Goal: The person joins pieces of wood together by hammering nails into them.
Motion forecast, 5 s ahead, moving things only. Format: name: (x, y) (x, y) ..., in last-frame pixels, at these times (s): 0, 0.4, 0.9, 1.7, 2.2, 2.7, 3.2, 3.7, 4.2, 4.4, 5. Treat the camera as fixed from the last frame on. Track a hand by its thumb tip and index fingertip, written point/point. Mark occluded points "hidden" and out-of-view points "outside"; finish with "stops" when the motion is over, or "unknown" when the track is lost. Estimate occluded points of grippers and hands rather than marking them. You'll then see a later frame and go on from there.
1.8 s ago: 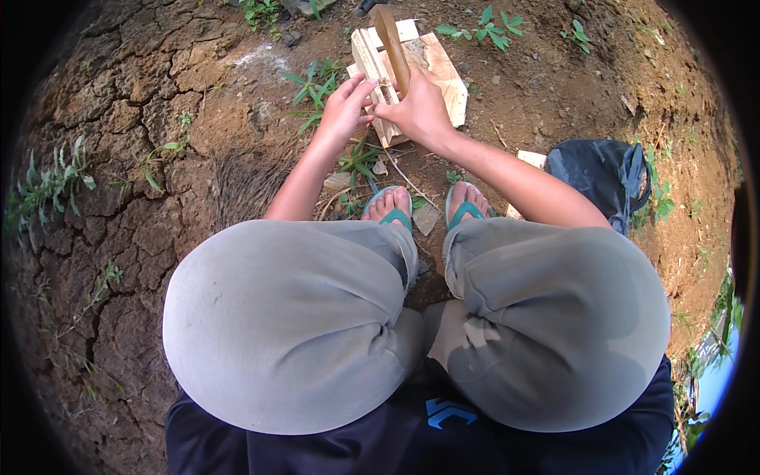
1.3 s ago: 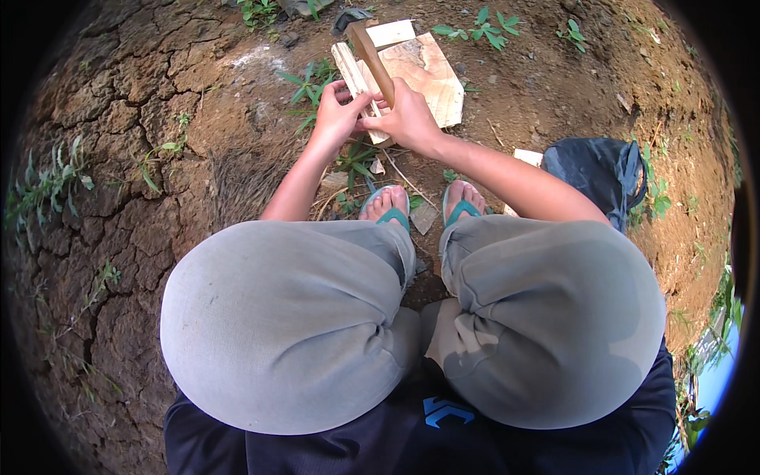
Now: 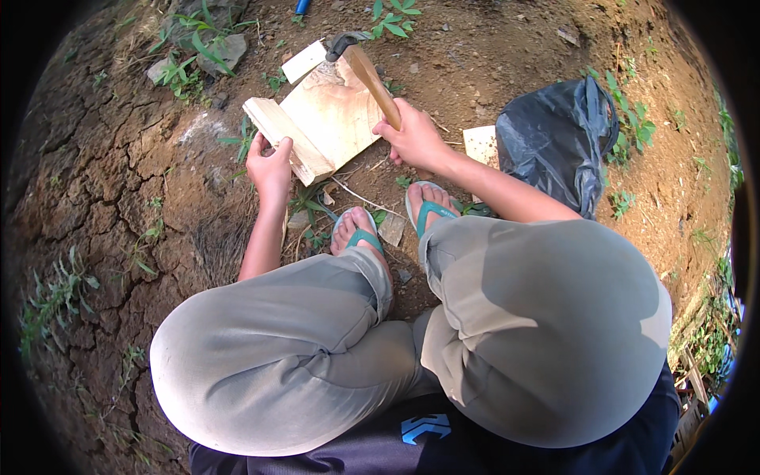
claw hammer with wooden handle: (367, 76) (366, 83) (367, 84) (312, 101) (307, 108) (305, 109) (309, 108) (305, 113) (303, 109) (336, 93) (355, 145)
narrow wooden plank: (287, 140) (289, 137) (295, 132) (303, 122) stops
left hand: (285, 137)/(265, 129) (291, 136)/(266, 126) (299, 131)/(269, 121) (312, 123)/(297, 111) (309, 127)/(289, 109) (309, 129)/(278, 110) (316, 130)/(287, 114) (315, 132)/(299, 119) (306, 119)/(287, 114) (306, 120)/(280, 116) (304, 121)/(274, 108)
right hand: (376, 127)/(383, 117) (378, 132)/(383, 122) (377, 135)/(387, 128) (324, 172)/(335, 137) (324, 175)/(333, 139) (326, 173)/(333, 137) (327, 174)/(335, 137) (327, 175)/(334, 140) (322, 174)/(335, 138) (351, 150)/(369, 139) (394, 160)/(409, 149)

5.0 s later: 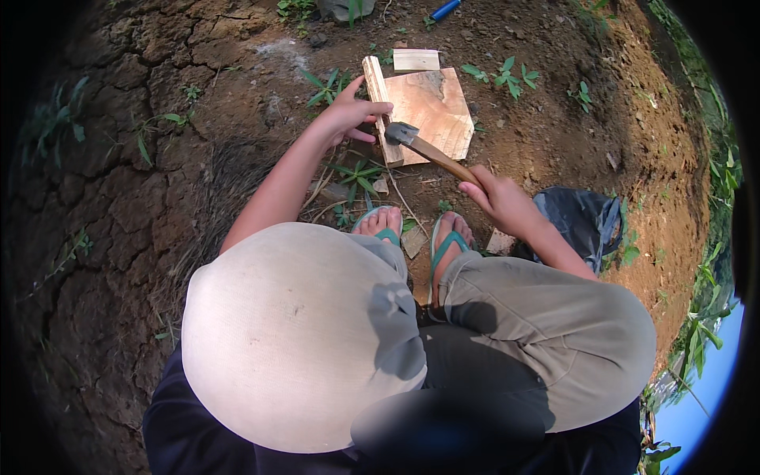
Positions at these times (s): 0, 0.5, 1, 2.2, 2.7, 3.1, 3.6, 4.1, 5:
claw hammer with wooden handle: (433, 154) (434, 151) (424, 151) (404, 158) (415, 168) (458, 104) (492, 99) (484, 92) (514, 116)
wide wooden board with cut corner: (429, 114) (429, 114) (429, 114) (429, 114) (429, 114) (429, 114) (432, 119) (420, 109) (462, 142)
narrow wooden plank: (382, 109) (383, 109) (382, 111) (365, 106) (373, 108) (379, 113) (369, 110) (359, 117) (415, 157)
left hand: (395, 108)/(361, 79) (394, 84)/(372, 78) (386, 86)/(372, 79) (374, 89)/(352, 78) (379, 91)/(359, 80) (395, 117)/(368, 101) (376, 116)/(368, 113) (347, 120)/(352, 116) (403, 163)/(407, 156)
right hand: (463, 186)/(473, 183) (466, 182)/(473, 178) (455, 178)/(467, 172) (448, 190)/(460, 184) (442, 194)/(455, 186) (462, 150)/(476, 146) (484, 139)/(492, 139) (463, 147)/(472, 128) (471, 144)/(486, 129)

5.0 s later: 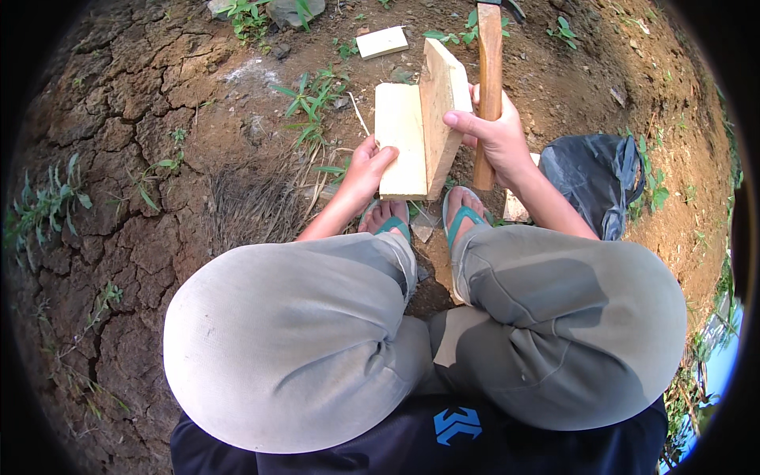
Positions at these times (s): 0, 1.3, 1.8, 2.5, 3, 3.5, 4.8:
claw hammer with wooden handle: (489, 71) (551, 57) (549, 51) (534, 34) (480, 4) (418, 124) (423, 92)
wide wooden board with cut corner: (443, 113) (464, 59) (440, 66) (426, 64) (399, 48) (411, 85) (383, 147)
narrow wooden plank: (401, 140) (407, 96) (398, 118) (418, 122) (423, 98) (409, 146) hidden
left hand: (394, 148)/(399, 140) (398, 95)/(393, 94) (396, 93)/(383, 89) (374, 89)/(380, 99) (364, 64)/(362, 69) (304, 84)/(346, 82) (335, 127)/(334, 119)
right hand: (448, 113)/(465, 93) (499, 82)/(515, 68) (479, 116)/(506, 88) (471, 97)/(497, 74) (448, 93)/(459, 51) (433, 176)/(425, 127) (418, 154)/(429, 126)

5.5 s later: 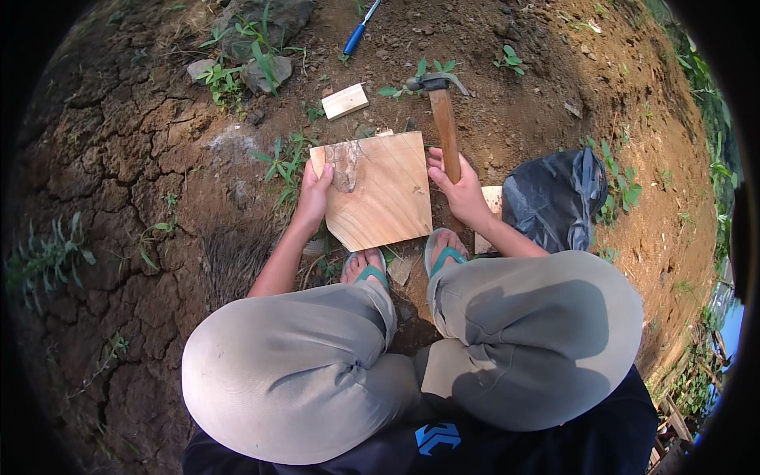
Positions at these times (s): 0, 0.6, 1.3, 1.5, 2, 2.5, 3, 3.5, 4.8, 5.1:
claw hammer with wooden handle: (444, 123) (350, 110) (375, 101) (381, 96) (370, 111) (391, 110) (370, 76) (366, 103) (401, 135) (395, 167)
wide wooden board with cut corner: (375, 190) (364, 203) (363, 205) (365, 201) (352, 160) (373, 195) (374, 205) (374, 209) (325, 197) (334, 187)
narrow wooden plank: hidden (379, 148) (373, 151) (376, 143) (375, 144) (374, 145) (374, 147) (377, 147) (364, 178) (387, 213)
left hand: (328, 161)/(330, 153) (315, 180)/(319, 171) (314, 184)/(315, 177) (310, 183)/(312, 176) (339, 162)/(340, 158) (333, 179)/(331, 172) (331, 193)/(328, 186) (332, 193)/(330, 186) (282, 183)/(287, 180) (290, 174)/(293, 169)
right hand: (431, 170)/(434, 151) (389, 145)/(368, 133) (387, 141)/(377, 121) (385, 156)/(387, 124) (368, 157)/(380, 137) (391, 162)/(403, 140) (377, 118)/(374, 101) (379, 156)/(370, 126) (397, 192)/(404, 170) (384, 231)/(401, 198)

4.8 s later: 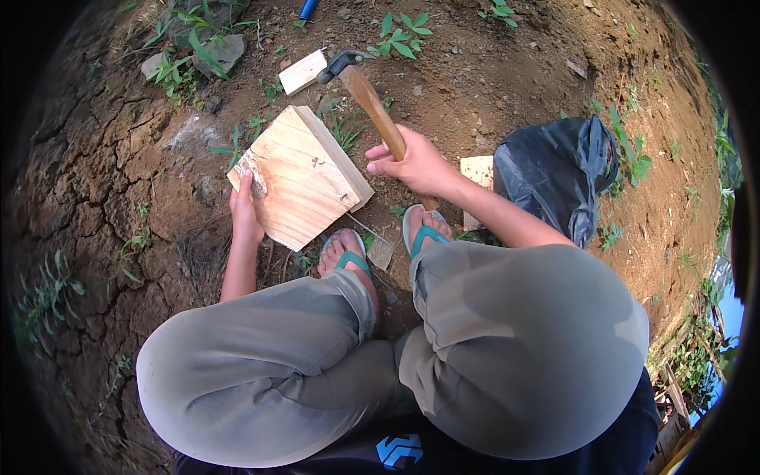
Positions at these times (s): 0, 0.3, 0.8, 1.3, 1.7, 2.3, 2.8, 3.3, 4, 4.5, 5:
claw hammer with wooden handle: (369, 103) (367, 139) (360, 126) (385, 118) (358, 135) (363, 90) (341, 89) (354, 79) (388, 20) (384, 32) (377, 38)
wide wooden board with cut corner: (297, 178) (301, 169) (295, 169) (308, 169) (308, 197) (320, 185) (280, 174) (309, 188) stops
narrow wooden plank: (337, 152) (364, 190) (359, 177) (377, 165) (375, 164) (378, 136) (344, 137) (365, 135) (367, 100) (366, 114) (360, 114)
left hand: (248, 172)/(255, 165) (254, 161)/(258, 154) (246, 165)/(259, 163) (258, 176)/(264, 168) (245, 221)/(270, 216) (269, 191)/(285, 201) (235, 186)/(252, 182) (258, 190)/(277, 190) (277, 190)/(310, 195) (294, 191)/(305, 201) (281, 188)/(308, 190)
right hand: (369, 170)/(377, 143) (360, 212)/(377, 173) (358, 194)/(373, 164) (373, 182)/(391, 157) (376, 179)/(379, 148) (383, 149)/(382, 119) (372, 144)/(367, 115) (371, 148)/(373, 116) (366, 117)/(382, 46) (358, 133)/(372, 73) (353, 134)/(369, 72)

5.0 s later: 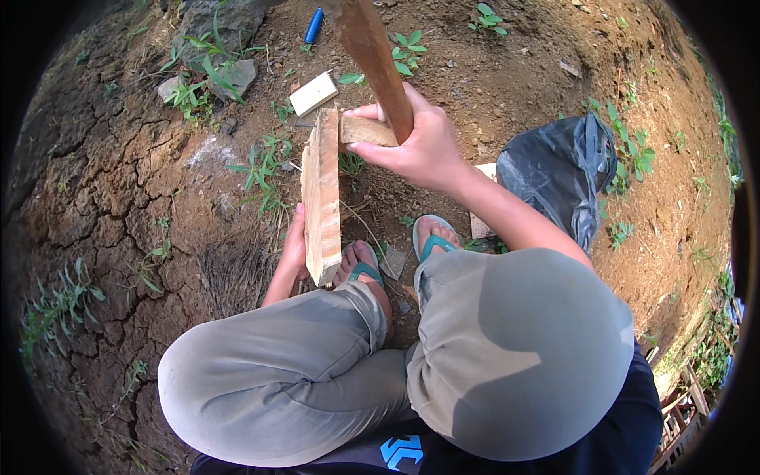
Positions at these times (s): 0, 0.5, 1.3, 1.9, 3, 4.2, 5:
claw hammer with wooden handle: (373, 59) (367, 57) (397, 95) (396, 91) (393, 93) (392, 94) (441, 142)
wide wooden board with cut corner: (321, 196) (312, 192) (349, 194) (353, 190) (355, 191) (352, 187) (360, 181)
narrow wooden plank: (366, 131) (355, 131) (397, 140) (291, 154) (291, 156) hidden hidden
left hand: (296, 204)/(322, 206) (285, 204)/(301, 204) (315, 200)/(312, 195) (314, 187)/(318, 198) (302, 159)/(317, 178) (297, 151)/(296, 138) (304, 146)/(300, 136)
right hand: (357, 149)/(369, 91) (344, 145)/(362, 109) (400, 157)/(401, 126) (403, 150)/(403, 121) (404, 151)/(405, 121) (407, 148)/(404, 117) (471, 184)/(475, 181)

